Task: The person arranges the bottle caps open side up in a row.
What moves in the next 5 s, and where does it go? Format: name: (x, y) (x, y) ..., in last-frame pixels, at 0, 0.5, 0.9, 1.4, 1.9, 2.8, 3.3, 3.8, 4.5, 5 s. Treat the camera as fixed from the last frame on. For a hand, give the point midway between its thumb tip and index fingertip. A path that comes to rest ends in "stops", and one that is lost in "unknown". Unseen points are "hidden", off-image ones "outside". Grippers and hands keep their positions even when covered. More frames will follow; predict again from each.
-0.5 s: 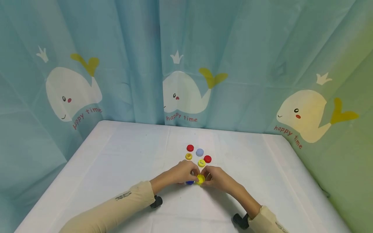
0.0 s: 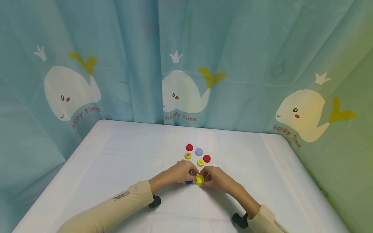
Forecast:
golden yellow bottle cap: (188, 155) (188, 155) (188, 155) (188, 155) (187, 155) (187, 154) (189, 151) (191, 150) (198, 158) (200, 158)
left hand: (198, 179) (189, 163) (184, 154) (182, 155) (183, 155) (184, 157) (187, 154) (189, 152) (195, 157) (200, 160)
right hand: (201, 182) (199, 170) (194, 158) (190, 157) (189, 157) (187, 158) (188, 154) (190, 153) (196, 161) (201, 164)

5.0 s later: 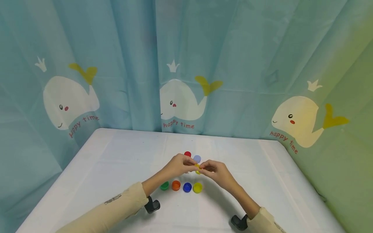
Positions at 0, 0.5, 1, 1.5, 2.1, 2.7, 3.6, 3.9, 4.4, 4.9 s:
golden yellow bottle cap: (198, 166) (202, 174) (206, 183) (207, 187) stops
left hand: (198, 167) (201, 175) (205, 179) (203, 183) (199, 181) (186, 157) (183, 156) (184, 156) (185, 155) (187, 152)
right hand: (199, 171) (202, 177) (207, 185) (207, 190) (207, 188) (199, 159) (189, 156) stops

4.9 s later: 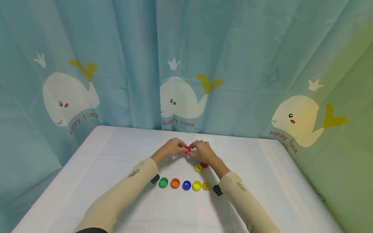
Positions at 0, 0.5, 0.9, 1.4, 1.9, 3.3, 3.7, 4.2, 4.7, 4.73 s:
red bottle cap: (188, 149) (191, 150) (192, 152) (194, 156) (197, 159) (213, 171) (215, 177) (215, 182) (215, 185) (215, 185)
left hand: (187, 150) (191, 150) (192, 153) (193, 157) (193, 159) (211, 168) (209, 177) (208, 181) stops
right hand: (189, 152) (192, 153) (192, 153) (194, 158) (196, 162) (214, 175) (215, 179) (215, 185) stops

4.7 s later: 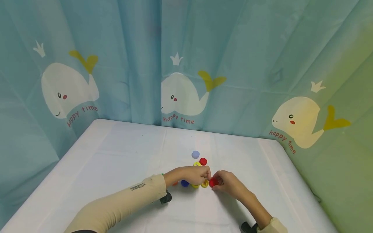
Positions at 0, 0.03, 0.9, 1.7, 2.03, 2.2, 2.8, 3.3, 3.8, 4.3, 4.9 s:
left hand: (205, 181) (205, 181) (195, 162) (192, 155) (191, 157) (191, 157) (192, 157) (192, 157) (191, 157) (194, 151) (197, 154)
right hand: (213, 186) (213, 185) (211, 172) (197, 156) (195, 157) (195, 157) (194, 156) (196, 155) (196, 155) (196, 152) (197, 155)

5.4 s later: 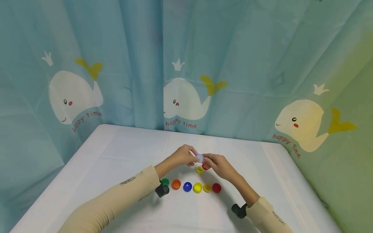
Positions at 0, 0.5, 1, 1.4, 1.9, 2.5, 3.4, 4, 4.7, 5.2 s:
light blue bottle cap: (199, 158) (204, 163) (213, 168) (218, 175) (223, 184) (225, 188) stops
small lemon-yellow bottle cap: (200, 170) (200, 170) (200, 170) (200, 170) (200, 170) (200, 170) (200, 170) (200, 170) (199, 169) (199, 159)
left hand: (199, 159) (204, 160) (211, 168) (216, 173) (218, 182) (220, 189) (207, 166) (196, 168) (198, 168) (198, 159)
right hand: (202, 159) (207, 166) (213, 173) (220, 180) (227, 188) (227, 193) (222, 181) (204, 172) (200, 171) (198, 162)

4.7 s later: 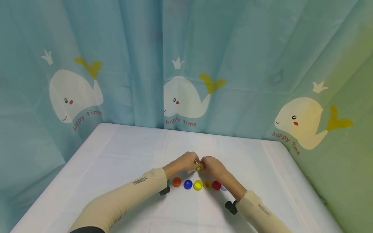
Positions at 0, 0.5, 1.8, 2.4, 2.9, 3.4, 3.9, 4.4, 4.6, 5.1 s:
small lemon-yellow bottle cap: (199, 166) (199, 156) (200, 161) (210, 166) (222, 174) (229, 178) (234, 181) (234, 184) stops
left hand: (198, 166) (198, 157) (198, 164) (206, 169) (220, 178) (224, 182) (228, 186) (228, 189) (228, 189) (225, 171)
right hand: (200, 169) (198, 160) (200, 168) (209, 168) (221, 177) (229, 181) (234, 184) stops

